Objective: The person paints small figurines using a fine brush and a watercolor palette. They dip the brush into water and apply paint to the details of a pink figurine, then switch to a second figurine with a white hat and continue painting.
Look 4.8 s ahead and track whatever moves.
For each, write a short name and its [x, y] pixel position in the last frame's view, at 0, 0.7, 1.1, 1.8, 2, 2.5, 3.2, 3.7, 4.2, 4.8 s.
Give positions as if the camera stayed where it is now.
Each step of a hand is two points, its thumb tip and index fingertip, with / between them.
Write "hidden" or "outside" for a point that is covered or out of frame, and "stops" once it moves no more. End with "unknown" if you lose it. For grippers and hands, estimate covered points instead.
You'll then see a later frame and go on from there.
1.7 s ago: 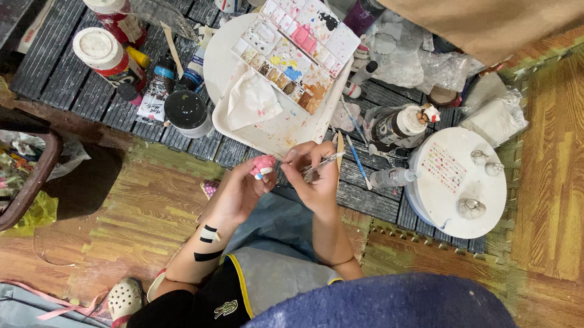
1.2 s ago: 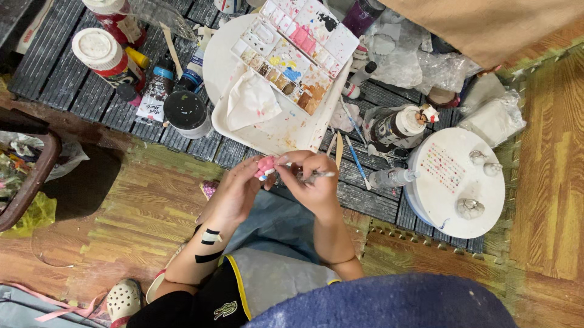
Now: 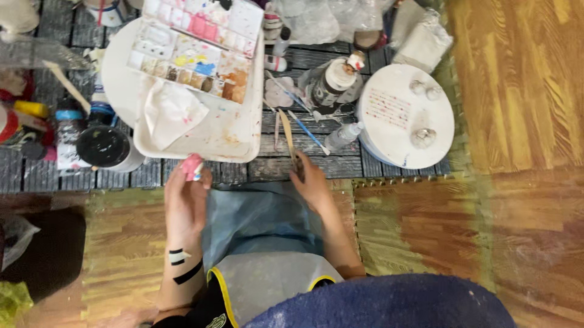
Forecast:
pink figurine: [193, 167] [244, 156] [242, 159] [243, 154] [243, 153] [239, 158] [240, 162] stops
metal scissors: hidden hidden hidden [344, 143] [349, 163] [345, 211] [266, 165] [269, 164] [271, 164] [278, 163]
left hand: [179, 166]/[195, 158] [232, 153]/[248, 152] [233, 153]/[249, 153] [229, 152]/[246, 154] [231, 153]/[249, 148] [225, 152]/[245, 154] [227, 159]/[249, 158] [227, 159]/[246, 159] [229, 159]/[245, 165] [227, 160]/[247, 164]
right hand: [290, 172]/[295, 149] [356, 152]/[357, 130] [350, 144]/[353, 133] [348, 157]/[359, 154] [349, 174]/[364, 158] [338, 218]/[343, 201] [268, 178]/[267, 149] [286, 169]/[271, 149] [290, 168]/[275, 150] [288, 162]/[279, 148]

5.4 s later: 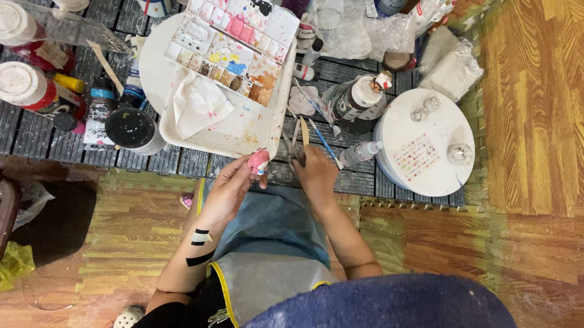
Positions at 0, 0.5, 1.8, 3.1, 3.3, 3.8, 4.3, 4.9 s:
pink figurine: [259, 162] [255, 161] [244, 161] [104, 159] [116, 140] [132, 109] [142, 110] [141, 113]
metal scissors: [293, 153] [278, 158] [278, 158] hidden hidden hidden hidden hidden
left hand: [248, 165]/[264, 156] [244, 163]/[261, 152] [233, 162]/[246, 154] [91, 165]/[108, 153] [101, 148]/[119, 137] [120, 114]/[133, 102] [131, 119]/[143, 115] [130, 119]/[143, 114]
right hand: [295, 161]/[304, 152] [289, 144]/[292, 136] [297, 143]/[291, 136] outside outside outside outside outside

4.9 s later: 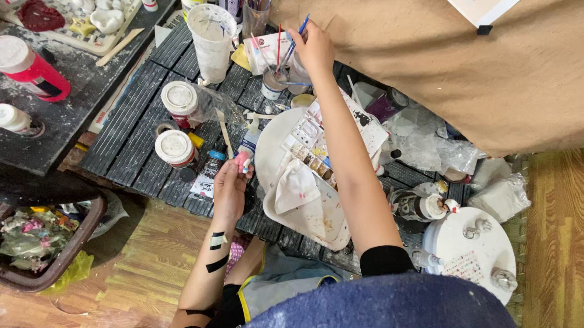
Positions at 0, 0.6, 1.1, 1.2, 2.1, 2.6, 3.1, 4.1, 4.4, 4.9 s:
pink figurine: [243, 161] [242, 162] [242, 161] [241, 161] [243, 166] [245, 164] [244, 163] [234, 158] [246, 162] [271, 170]
dark blue paintbrush: [295, 41] [291, 48] [302, 62] [306, 66] [261, 62] stops
fine blue paintbrush: [261, 52] [261, 52] [261, 52] [261, 52] [266, 53] [268, 37] [300, 24] [380, 114] [374, 133] [374, 130]
left hand: [233, 164]/[243, 163] [232, 164]/[243, 163] [231, 163]/[243, 159] [231, 163]/[242, 160] [232, 169]/[243, 170] [236, 166]/[246, 163] [235, 165]/[244, 163] [222, 158]/[234, 157] [234, 161]/[248, 163] [260, 169]/[273, 169]
right hand: [289, 31]/[302, 37] [281, 39]/[298, 40] [296, 51]/[297, 62] [298, 57]/[300, 67] [277, 60]/[275, 58] [269, 52]/[276, 45] [289, 36]/[298, 33] [361, 111]/[362, 110] [366, 131]/[369, 131] [360, 130]/[365, 131]

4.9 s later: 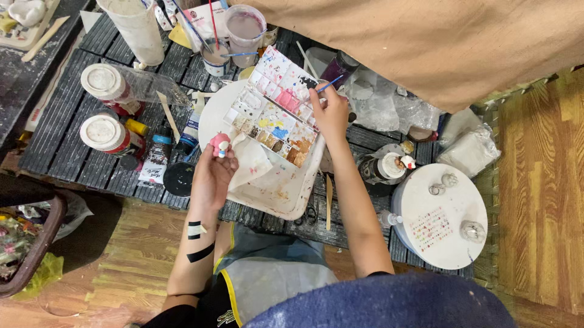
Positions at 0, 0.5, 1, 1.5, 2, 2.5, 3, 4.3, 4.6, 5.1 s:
pink figurine: [220, 145] [241, 143] [251, 150] [269, 159] [274, 162] stops
fine blue paintbrush: [324, 87] [319, 90] [343, 128] [331, 156] [332, 158] [331, 159] [338, 162] stops
left hand: [208, 145]/[223, 144] [228, 143]/[244, 141] [239, 145]/[256, 144] [256, 153]/[276, 156] [262, 157]/[281, 159] [263, 157]/[281, 159] [263, 155]/[281, 157] [262, 156]/[280, 156] [262, 156]/[279, 157] [266, 158]/[282, 158]
right hand: [312, 91]/[317, 90] [310, 93]/[313, 91] [322, 116]/[327, 117] [317, 151]/[314, 154] [316, 154]/[313, 155] [314, 155]/[312, 156] [320, 156]/[318, 156] stops

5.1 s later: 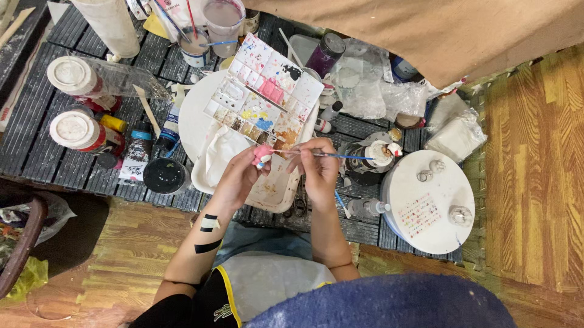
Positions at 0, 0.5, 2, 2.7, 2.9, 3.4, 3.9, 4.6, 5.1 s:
pink figurine: [263, 155] [261, 154] [260, 152] [256, 152] [254, 152] [255, 152] [237, 147] [195, 152] [201, 152]
fine blue paintbrush: [325, 155] [323, 155] [322, 154] [321, 154] [323, 153] [321, 155] [323, 150] [310, 107] [305, 114]
left hand: [251, 152]/[268, 150] [249, 151]/[266, 150] [247, 148]/[265, 148] [243, 149]/[262, 148] [241, 148]/[261, 149] [242, 148]/[261, 148] [225, 140]/[242, 142] [185, 147]/[201, 154] [190, 148]/[209, 154]
right hand: [305, 149]/[305, 149] [303, 151]/[303, 150] [300, 150]/[302, 148] [298, 150]/[300, 147] [304, 148]/[305, 146] [300, 150]/[303, 147] [307, 145]/[310, 142] [295, 100]/[297, 96] [295, 108]/[293, 104]

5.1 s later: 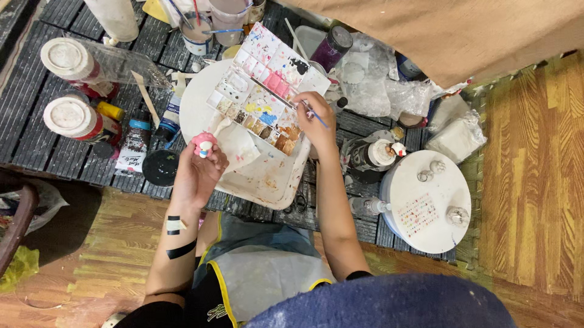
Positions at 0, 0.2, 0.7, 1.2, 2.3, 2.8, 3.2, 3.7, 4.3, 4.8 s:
pink figurine: [204, 145] [211, 144] [238, 148] [249, 154] [254, 157] [255, 156] [256, 156] [257, 158] [250, 153] [249, 150]
fine blue paintbrush: [310, 110] [326, 120] [283, 153] [332, 159] [321, 152] [326, 155] [325, 166] [332, 156] [329, 152] [298, 156]
left hand: [193, 140]/[212, 147] [199, 139]/[217, 144] [226, 138]/[245, 148] [238, 152]/[257, 151] [244, 156]/[260, 150] [245, 156]/[261, 150] [246, 156]/[261, 150] [248, 158]/[259, 151] [242, 147]/[258, 151] [242, 141]/[254, 157]
right hand: [300, 104]/[299, 100] [309, 105]/[302, 102] [255, 148]/[265, 144] [321, 148]/[301, 144] [310, 147]/[299, 152] [317, 148]/[305, 152] [303, 158]/[295, 157] [317, 148]/[306, 151] [313, 140]/[300, 138] [267, 148]/[275, 144]

